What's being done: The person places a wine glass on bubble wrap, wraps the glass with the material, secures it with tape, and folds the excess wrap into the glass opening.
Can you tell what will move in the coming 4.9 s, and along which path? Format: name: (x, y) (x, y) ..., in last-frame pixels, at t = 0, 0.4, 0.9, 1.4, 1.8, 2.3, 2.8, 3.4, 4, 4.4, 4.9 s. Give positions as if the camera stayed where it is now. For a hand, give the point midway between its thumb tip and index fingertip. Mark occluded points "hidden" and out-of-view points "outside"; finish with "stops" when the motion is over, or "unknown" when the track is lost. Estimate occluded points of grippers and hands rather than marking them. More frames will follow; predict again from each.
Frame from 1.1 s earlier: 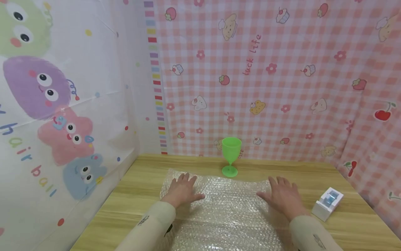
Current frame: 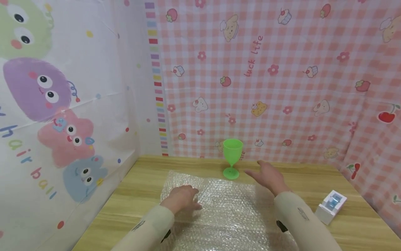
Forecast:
left hand: (198, 197) (197, 200) (194, 202) (186, 218) stops
right hand: (248, 163) (239, 158) (237, 153) (235, 150) (233, 149) (232, 146) (231, 146) (231, 145) (234, 144) (235, 140) (237, 137)

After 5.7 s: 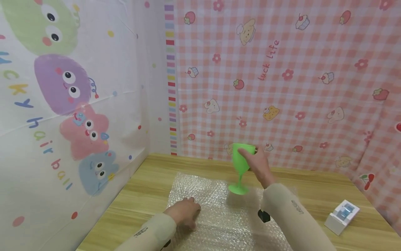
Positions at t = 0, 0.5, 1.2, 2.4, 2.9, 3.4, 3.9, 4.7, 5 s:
green plastic wine glass: (241, 164) (231, 172) (217, 185) (191, 203) (185, 210) (182, 213) (182, 215) (180, 214) (178, 215)
left hand: (196, 215) (195, 217) (194, 214) (173, 197) (171, 198) (169, 198) (174, 193) (169, 194) (167, 198)
right hand: (242, 146) (232, 154) (218, 166) (196, 182) (191, 187) (185, 191) (186, 192) (184, 187) (175, 203)

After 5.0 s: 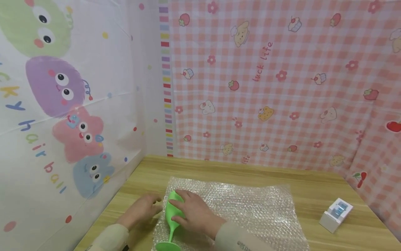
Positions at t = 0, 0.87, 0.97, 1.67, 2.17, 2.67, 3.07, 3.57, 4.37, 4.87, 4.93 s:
green plastic wine glass: (174, 216) (175, 216) (175, 216) (177, 216) (180, 216) (184, 216) (186, 216) (191, 216) (199, 218) stops
clear bubble wrap sheet: (231, 218) (231, 218) (231, 218) (231, 218) (233, 219) (234, 218) (235, 218) (236, 217) (238, 216) stops
left hand: (163, 200) (163, 206) (164, 205) (168, 203) (170, 207) (177, 203) (180, 202) (185, 201) (196, 200) (200, 201) (201, 201)
right hand: (171, 204) (174, 208) (174, 208) (176, 207) (180, 208) (185, 208) (189, 208) (195, 210) (205, 211) (208, 212) (208, 213)

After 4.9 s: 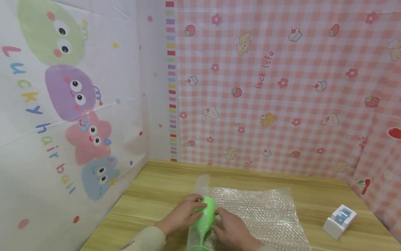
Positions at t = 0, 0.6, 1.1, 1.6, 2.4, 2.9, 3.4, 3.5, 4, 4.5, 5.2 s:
green plastic wine glass: (205, 222) (208, 222) (209, 223) (209, 223) (211, 222) (213, 223) (215, 223) stops
clear bubble wrap sheet: (242, 219) (244, 217) (245, 216) (246, 217) (247, 217) (248, 217) (249, 217) stops
left hand: (204, 205) (210, 206) (213, 206) (209, 208) (209, 209) (213, 211) stops
right hand: (211, 216) (214, 212) (216, 211) (212, 212) (216, 213) (218, 214) (220, 214) (221, 214) (220, 214) (219, 209) (221, 209)

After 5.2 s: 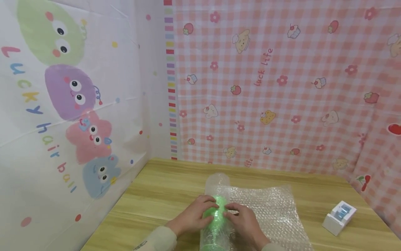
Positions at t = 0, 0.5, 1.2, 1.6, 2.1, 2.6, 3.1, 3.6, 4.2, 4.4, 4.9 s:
left hand: (215, 208) (217, 208) (218, 208) (217, 208) (218, 208) (218, 209) (219, 209) (218, 208) (222, 209) stops
right hand: (221, 206) (224, 208) (224, 207) (225, 208) (225, 209) (226, 208) (227, 208) (227, 209) (229, 209) stops

